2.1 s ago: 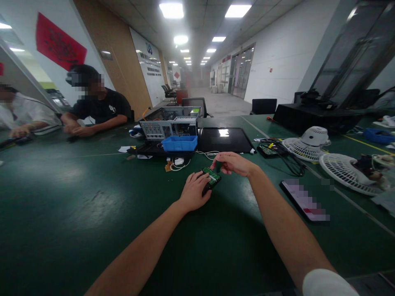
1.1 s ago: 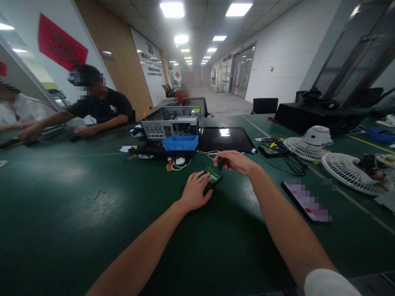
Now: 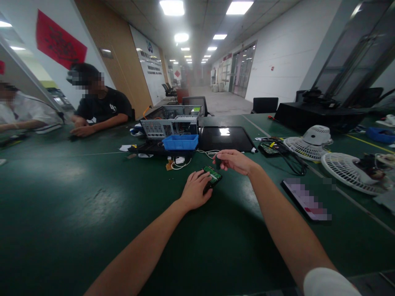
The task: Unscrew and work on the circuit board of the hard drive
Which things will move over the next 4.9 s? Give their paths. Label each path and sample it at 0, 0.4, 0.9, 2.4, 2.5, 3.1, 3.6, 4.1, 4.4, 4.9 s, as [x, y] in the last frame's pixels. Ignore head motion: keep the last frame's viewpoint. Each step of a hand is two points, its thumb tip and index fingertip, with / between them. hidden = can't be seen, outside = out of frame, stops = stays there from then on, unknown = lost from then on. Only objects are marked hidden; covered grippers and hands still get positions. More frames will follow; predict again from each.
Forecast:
dark green-handled screwdriver: [218, 164] [219, 167] [220, 167] [223, 154] [223, 152] [227, 156] [229, 152] [217, 160] [210, 164] [210, 163]
left hand: [211, 190]/[213, 178] [211, 190]/[214, 178] [211, 190]/[213, 178] [210, 191]/[210, 177] [208, 192]/[210, 178] [176, 171]/[176, 172] [168, 179]/[169, 179] [186, 170]/[185, 171] [199, 168]/[199, 170] [201, 167]/[201, 169]
right hand: [218, 156]/[215, 159] [218, 161]/[218, 161] [217, 158]/[216, 163] [218, 159]/[218, 154] [218, 157]/[218, 152] [222, 152]/[221, 148] [219, 155]/[219, 151] [210, 167]/[208, 162] [202, 170]/[201, 168] [202, 167]/[201, 167]

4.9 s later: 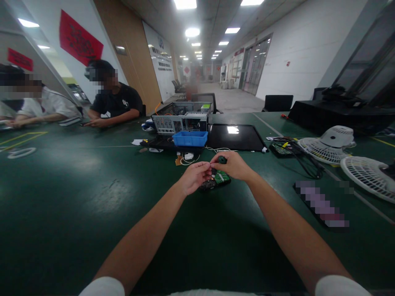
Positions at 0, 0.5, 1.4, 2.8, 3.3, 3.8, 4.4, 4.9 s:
dark green-handled screwdriver: [221, 160] [222, 162] [228, 170] [226, 169] [232, 159] [236, 156] [233, 158] [232, 158]
left hand: [212, 164]/[211, 166] [213, 165]/[213, 167] [218, 188]/[219, 174] stops
right hand: [213, 164]/[212, 164] [216, 165]/[214, 165] [226, 173]/[229, 172] [225, 172]/[226, 172] [224, 160]/[229, 163] [235, 145]/[234, 152] [231, 149]/[232, 155] [230, 149]/[231, 155]

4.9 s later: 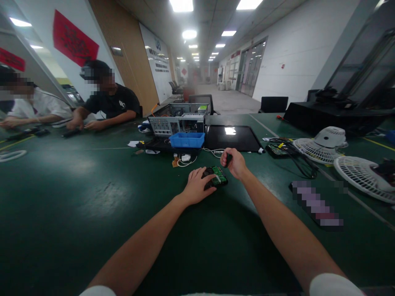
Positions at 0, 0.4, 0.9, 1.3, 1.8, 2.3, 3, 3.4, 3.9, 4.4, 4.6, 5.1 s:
right hand: [226, 150]/[227, 156] [227, 150]/[227, 156] [226, 150]/[226, 156] [228, 150]/[228, 156] [230, 148]/[229, 155] [224, 151]/[224, 156] [222, 150]/[219, 153] [223, 149]/[218, 152] [222, 150]/[218, 154] [222, 151]/[218, 153] [221, 152]/[219, 155] [221, 152]/[217, 156]

